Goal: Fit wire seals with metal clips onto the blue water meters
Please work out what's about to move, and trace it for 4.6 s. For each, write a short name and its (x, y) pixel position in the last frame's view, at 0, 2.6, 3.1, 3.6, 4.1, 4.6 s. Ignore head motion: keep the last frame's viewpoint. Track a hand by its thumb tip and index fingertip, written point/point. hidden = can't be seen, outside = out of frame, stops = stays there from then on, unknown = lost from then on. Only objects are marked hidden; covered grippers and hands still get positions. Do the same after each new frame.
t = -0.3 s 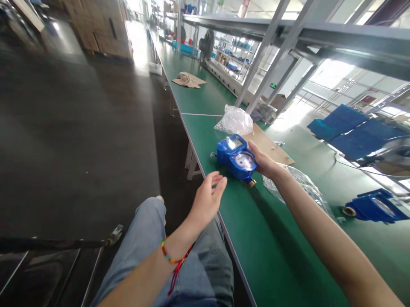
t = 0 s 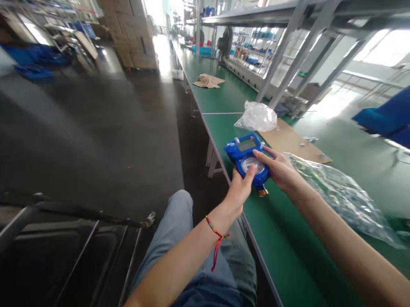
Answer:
right hand: (252, 150)/(256, 144) outside unknown

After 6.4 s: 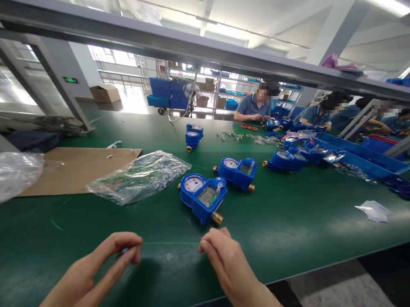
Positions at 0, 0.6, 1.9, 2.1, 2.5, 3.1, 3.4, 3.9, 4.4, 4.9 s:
small seal with green wire: (128, 251) (155, 251) (168, 223) (161, 228) (187, 244) (197, 250) (197, 252) (196, 249) (196, 250) (197, 246)
left hand: (133, 252)/(138, 241) (167, 247)/(168, 248) (199, 216)/(200, 214) (204, 220)/(206, 220) (195, 238)/(196, 239) (198, 253)/(196, 245) (199, 252)/(195, 244) (198, 251)/(194, 243) (198, 251)/(194, 244) (200, 247)/(193, 243)
right hand: (203, 242)/(200, 257) (214, 234)/(212, 244) (226, 209)/(227, 210) (210, 225)/(218, 220) (234, 236)/(230, 237) (212, 237)/(215, 241) (213, 236)/(216, 239) (213, 238)/(216, 242) (212, 237)/(216, 241) (214, 240)/(218, 245)

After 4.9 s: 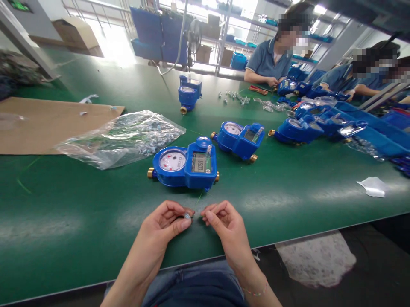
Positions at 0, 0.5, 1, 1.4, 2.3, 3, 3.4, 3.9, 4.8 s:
small seal with green wire: (188, 217) (190, 217) (191, 219) (190, 217) (198, 223) (206, 207) (208, 206) (208, 201) (207, 199)
left hand: (191, 218)/(184, 213) (193, 219)/(187, 213) (193, 217)/(186, 212) (191, 217)/(185, 212) (205, 225)/(200, 227) (208, 206)/(204, 214) (208, 200)/(204, 211) (209, 199)/(205, 205) (207, 196)/(204, 202)
right hand: (207, 211)/(212, 216) (210, 207)/(212, 211) (211, 206)/(212, 210) (208, 208)/(211, 213) (200, 222)/(208, 225) (208, 210)/(210, 222) (207, 208)/(209, 222) (210, 200)/(211, 216) (210, 197)/(212, 214)

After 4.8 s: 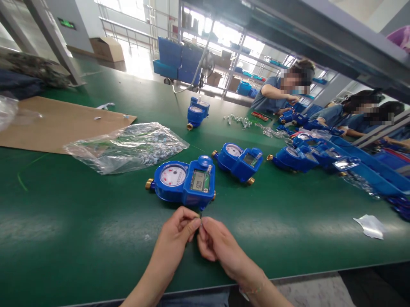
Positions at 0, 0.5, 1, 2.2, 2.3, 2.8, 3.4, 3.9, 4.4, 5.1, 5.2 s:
blue water meter: (184, 182) (184, 182) (184, 182) (179, 193) (180, 192) (186, 189) (185, 186) stops
small seal with green wire: (201, 219) (200, 222) (200, 219) (152, 186) stops
small seal with green wire: hidden hidden hidden hidden hidden hidden (101, 241) (93, 233) hidden hidden hidden
left hand: (202, 216)/(198, 222) (202, 213)/(197, 225) (202, 212)/(199, 219) (182, 164)/(191, 167) (186, 164)/(192, 168) (173, 133)/(170, 133) (105, 245)/(113, 226) (153, 245)/(161, 243) (139, 210)/(147, 213) (155, 203)/(165, 205) (156, 202)/(166, 204)
right hand: (204, 217)/(204, 237) (199, 225)/(202, 236) (200, 222)/(202, 232) (182, 213)/(196, 184) (183, 215)/(196, 185) (187, 215)/(199, 185) (145, 248)/(129, 248) (165, 239)/(160, 256) (197, 224)/(195, 227) (195, 225)/(193, 228) (195, 225)/(192, 229)

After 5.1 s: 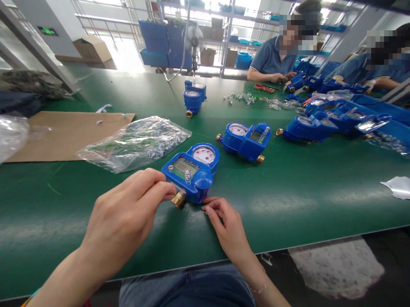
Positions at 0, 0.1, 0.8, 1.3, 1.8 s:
small seal with green wire: hidden hidden (147, 205) (157, 223) (173, 238)
left hand: (163, 192)/(173, 193) (163, 191)/(174, 192) (187, 209)/(193, 204) (163, 219)/(167, 213) (175, 231)/(178, 232)
right hand: (208, 207)/(206, 211) (208, 207)/(206, 211) (201, 205)/(210, 203) (202, 244)/(203, 243) (194, 226)/(200, 226)

